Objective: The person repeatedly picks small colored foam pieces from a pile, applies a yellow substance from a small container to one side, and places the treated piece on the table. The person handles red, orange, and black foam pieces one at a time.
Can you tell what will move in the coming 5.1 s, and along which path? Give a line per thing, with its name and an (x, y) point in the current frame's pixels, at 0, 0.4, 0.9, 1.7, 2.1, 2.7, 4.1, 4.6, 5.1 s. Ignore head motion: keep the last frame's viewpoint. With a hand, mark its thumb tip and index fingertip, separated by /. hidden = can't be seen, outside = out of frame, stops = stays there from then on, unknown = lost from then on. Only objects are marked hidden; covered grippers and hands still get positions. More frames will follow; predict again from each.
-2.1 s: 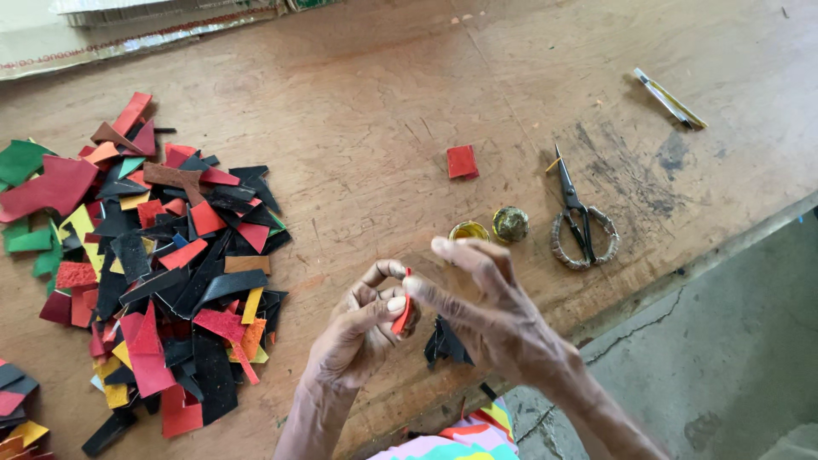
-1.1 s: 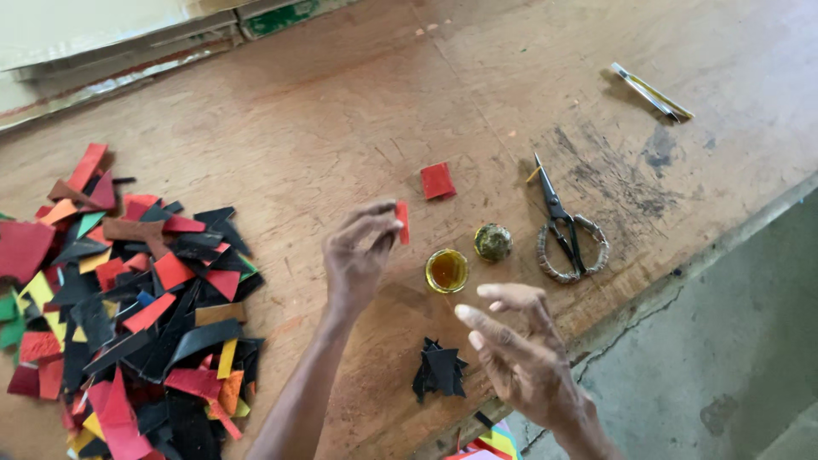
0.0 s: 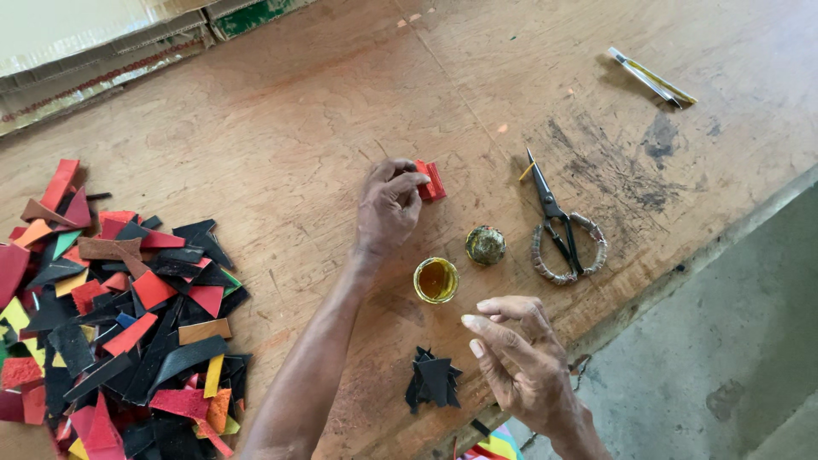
black triangular foam piece: hidden hidden hidden hidden hidden (264, 336) (354, 341) (359, 360) (356, 361)
left hand: (416, 190)/(424, 179) (406, 175)/(397, 166) (231, 241)/(222, 242) (299, 341)/(258, 291) (289, 344)/(261, 298) (284, 329)/(270, 322) (340, 347)/(341, 326) (344, 361)/(347, 335) (340, 360)/(344, 336)
right hand: (473, 342)/(468, 319) (474, 348)/(468, 322) (448, 363)/(439, 337) (421, 378)/(409, 351) (427, 378)/(419, 348) (437, 347)/(431, 294) (403, 403)/(392, 330) (383, 415)/(359, 332) (381, 408)/(356, 342)

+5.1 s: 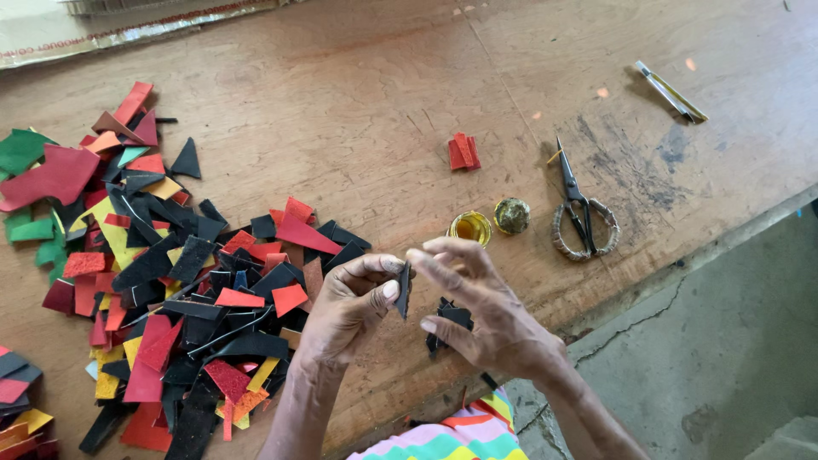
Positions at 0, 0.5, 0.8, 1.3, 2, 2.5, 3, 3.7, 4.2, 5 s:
black triangular foam piece: (403, 290) (389, 283) (396, 289) (384, 272) (396, 284) (386, 275) (390, 278) (400, 210) (477, 181) (488, 181)
small open jar of yellow glue: (469, 231) (469, 231) (469, 231) (469, 231) (469, 231) (469, 231) (469, 231) (469, 231) (476, 232) (496, 259)
left hand: (388, 286)/(393, 267) (379, 284)/(389, 247) (384, 290)/(391, 271) (378, 277)/(380, 252) (387, 281)/(394, 257) (377, 272)/(383, 250) (380, 274)/(386, 252) (393, 223)/(388, 211) (462, 192)/(469, 181) (479, 200)/(489, 188)
right hand: (424, 332)/(415, 263) (481, 294)/(475, 246) (470, 275)/(468, 236) (498, 283)/(504, 254) (426, 341)/(405, 272) (421, 332)/(397, 305) (435, 297)/(398, 276) (460, 284)/(513, 214) (454, 254)/(508, 189) (469, 274)/(528, 207)

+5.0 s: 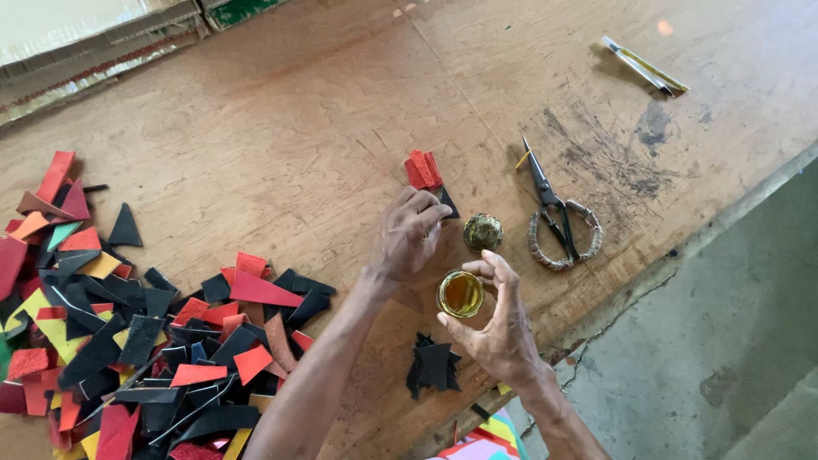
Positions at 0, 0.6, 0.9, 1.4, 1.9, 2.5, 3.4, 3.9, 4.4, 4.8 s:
black triangular foam piece: (447, 204) (448, 213) (435, 210) (419, 219) (423, 221) (455, 219) stops
black four-sided foam piece: hidden hidden hidden hidden hidden hidden hidden hidden (311, 289) (346, 303)
round glue-crusted lid: (482, 231) (482, 231) (483, 240) (484, 242) (490, 250) (498, 251) (491, 268) stops
left hand: (441, 224)/(450, 212) (443, 230)/(444, 218) (429, 235)/(436, 206) (424, 230)/(413, 200) (412, 207)/(421, 201) (444, 228)/(450, 214) (447, 226)/(443, 188) (414, 230)/(404, 197) (310, 298)/(286, 283) (341, 308)/(331, 284)
right hand: (433, 313)/(483, 240) (480, 251)/(521, 186) (475, 259)/(505, 195) (475, 265)/(514, 194) (475, 261)/(503, 195) (484, 261)/(514, 199) (515, 265)/(518, 214) (473, 219)/(460, 175) (475, 306)/(469, 247) (457, 343)/(448, 288)

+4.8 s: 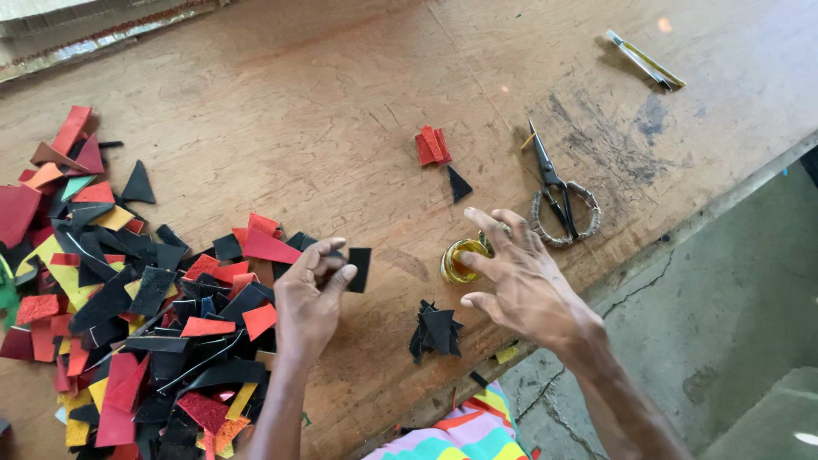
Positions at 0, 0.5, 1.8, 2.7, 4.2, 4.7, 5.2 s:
black four-sided foam piece: (357, 268) (408, 271) (426, 266) (430, 288) (452, 202) (466, 182) (464, 180)
left hand: (352, 273)/(343, 249) (396, 283)/(395, 256) (411, 278)/(409, 246) (423, 285)/(422, 244) (439, 220)/(447, 207) (455, 198)/(467, 187) (448, 205)/(461, 194)
right hand: (465, 306)/(457, 255) (491, 321)/(479, 274) (438, 374)/(417, 336) (452, 320)/(455, 260) (552, 215)/(568, 172) (556, 237)/(561, 204) (545, 252)/(549, 220)

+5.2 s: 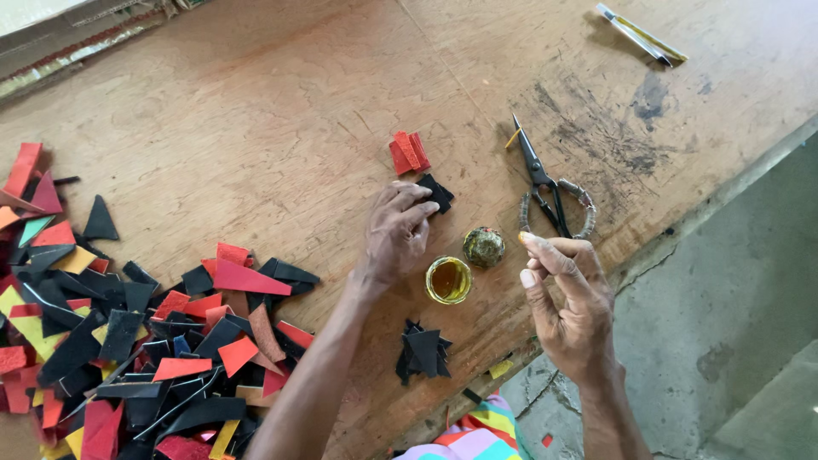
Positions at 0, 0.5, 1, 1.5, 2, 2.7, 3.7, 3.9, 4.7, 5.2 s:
black tapered foam strip: hidden hidden hidden hidden (311, 290) (317, 304) (380, 283) (400, 290) (398, 294) (392, 284)
left hand: (424, 217)/(435, 205) (311, 264)/(321, 242) (312, 294)/(312, 266) (417, 224)/(407, 188) (408, 229)/(397, 191) (313, 302)/(310, 283) (366, 292)/(362, 267) (383, 303)/(385, 272) (382, 309)/(386, 274) (373, 302)/(375, 268)
right hand: (522, 271)/(524, 239) (480, 347)/(468, 287) (451, 325)/(453, 288) (473, 333)/(464, 290) (471, 332)/(462, 291) (472, 339)/(468, 300) (452, 346)/(453, 285) (432, 365)/(431, 291) (419, 355)/(409, 293) (416, 357)/(387, 327)

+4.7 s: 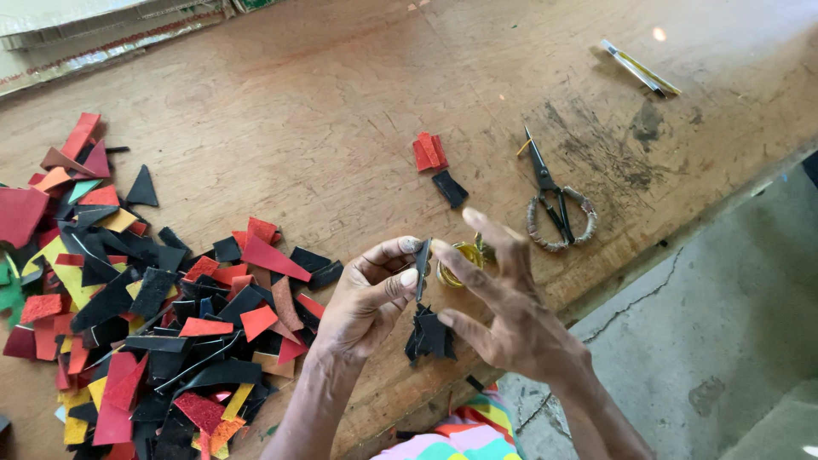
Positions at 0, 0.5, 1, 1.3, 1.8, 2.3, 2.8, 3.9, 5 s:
black tapered foam strip: (422, 268) (416, 260) (392, 289) (384, 289) (394, 265) (421, 279) (416, 266) (408, 242) (448, 181)
left hand: (409, 276)/(413, 247) (401, 269)/(403, 241) (388, 294)/(396, 250) (374, 293)/(385, 274) (386, 275)/(378, 253) (407, 276)/(407, 259) (405, 269)/(399, 254) (409, 255)/(405, 234) (443, 191)/(449, 179)
right hand: (441, 321)/(439, 256) (436, 324)/(419, 281) (496, 293)/(478, 256) (481, 304)/(460, 261) (491, 318)/(480, 283) (451, 330)/(437, 257) (451, 297)/(422, 274) (518, 245)/(523, 205) (533, 272)/(534, 245)

